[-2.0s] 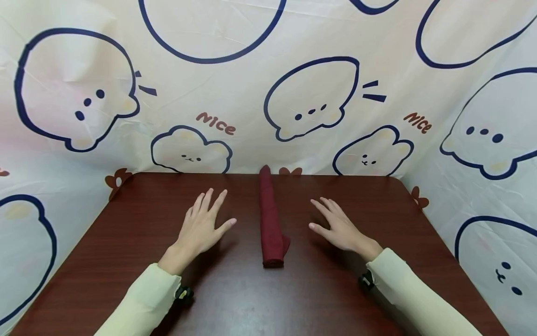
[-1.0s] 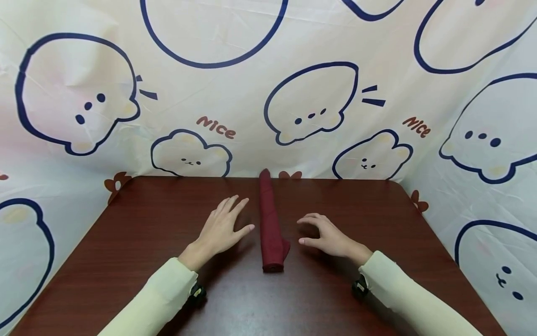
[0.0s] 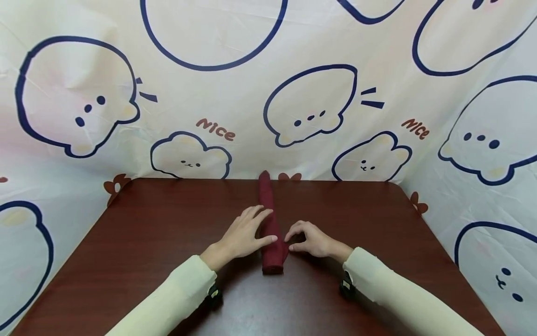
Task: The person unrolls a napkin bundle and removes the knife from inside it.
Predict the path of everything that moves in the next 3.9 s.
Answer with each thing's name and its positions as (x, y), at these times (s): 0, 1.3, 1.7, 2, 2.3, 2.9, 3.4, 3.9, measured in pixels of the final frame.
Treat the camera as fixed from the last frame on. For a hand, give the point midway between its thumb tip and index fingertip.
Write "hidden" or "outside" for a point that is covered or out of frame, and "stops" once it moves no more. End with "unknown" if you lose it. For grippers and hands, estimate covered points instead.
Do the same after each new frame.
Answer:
dark red cloth napkin: (271, 231) (269, 232) (267, 233) (266, 235) (265, 235) (259, 238) (253, 240) (254, 239)
left hand: (269, 224) (274, 238) (269, 239) (265, 241) (260, 240) (246, 241) (239, 242) (243, 233)

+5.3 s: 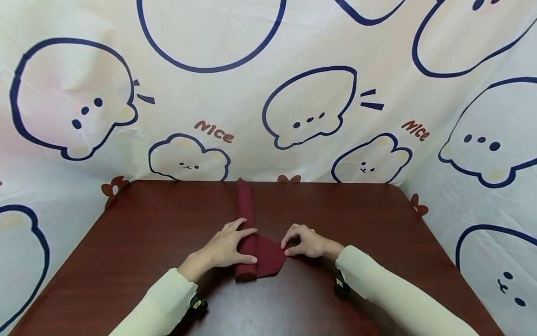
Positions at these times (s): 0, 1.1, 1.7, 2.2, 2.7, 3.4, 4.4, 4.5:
dark red cloth napkin: (254, 245) (247, 245) (245, 246) (241, 246) (242, 246) (243, 246) stops
left hand: (252, 245) (235, 245) (224, 247) (218, 248) (219, 239) (233, 241) (223, 241) (227, 242)

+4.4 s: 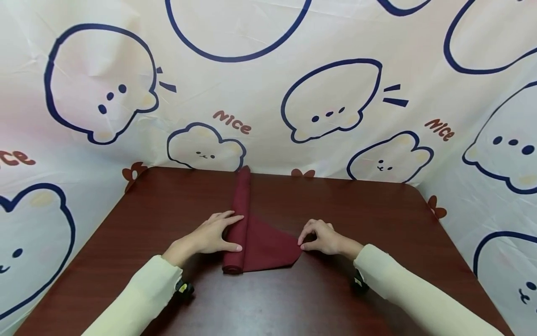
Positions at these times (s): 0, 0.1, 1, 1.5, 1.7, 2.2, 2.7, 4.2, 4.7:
dark red cloth napkin: (256, 238) (259, 238) (300, 239) (302, 238) (302, 239) (305, 240) (304, 240) (293, 240) (293, 240)
left hand: (237, 231) (241, 232) (284, 231) (285, 230) (285, 231) (299, 235) (289, 237) (276, 230) (277, 234)
right hand: (294, 247) (298, 247) (339, 249) stops

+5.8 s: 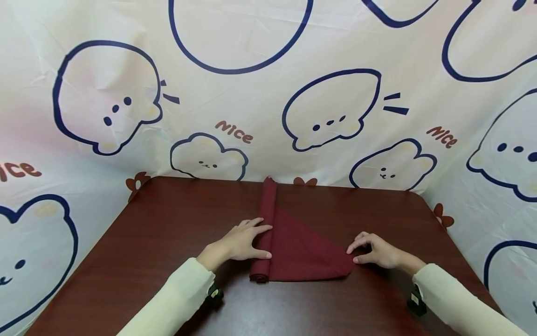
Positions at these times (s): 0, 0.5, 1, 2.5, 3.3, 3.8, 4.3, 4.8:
left hand: (266, 240) (263, 240) (254, 240) (251, 242) (251, 242) (251, 240) (261, 232) (268, 235)

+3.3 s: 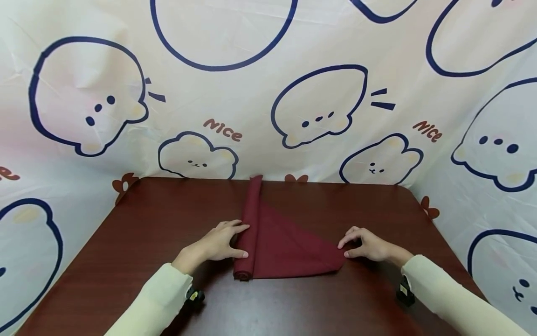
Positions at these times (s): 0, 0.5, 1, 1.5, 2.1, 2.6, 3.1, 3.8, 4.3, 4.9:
left hand: (243, 240) (243, 239) (253, 231) (260, 233) (254, 236) (248, 235) (240, 234) (233, 236) unknown

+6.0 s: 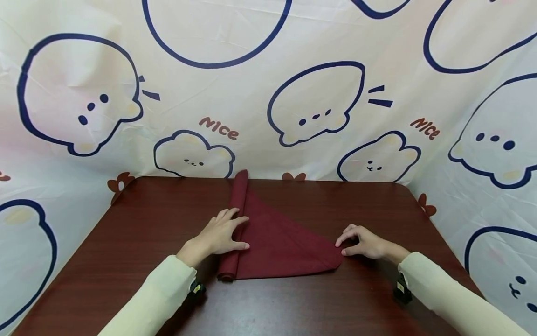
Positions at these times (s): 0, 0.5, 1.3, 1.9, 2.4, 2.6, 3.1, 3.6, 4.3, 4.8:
dark red cloth napkin: (266, 242) (265, 242) (263, 241) (262, 241) (260, 241) (261, 241) (260, 241) (256, 241) stops
left hand: (243, 232) (240, 236) (233, 235) (230, 235) (226, 234) (226, 234) (224, 234) (215, 236) (212, 237) (210, 236)

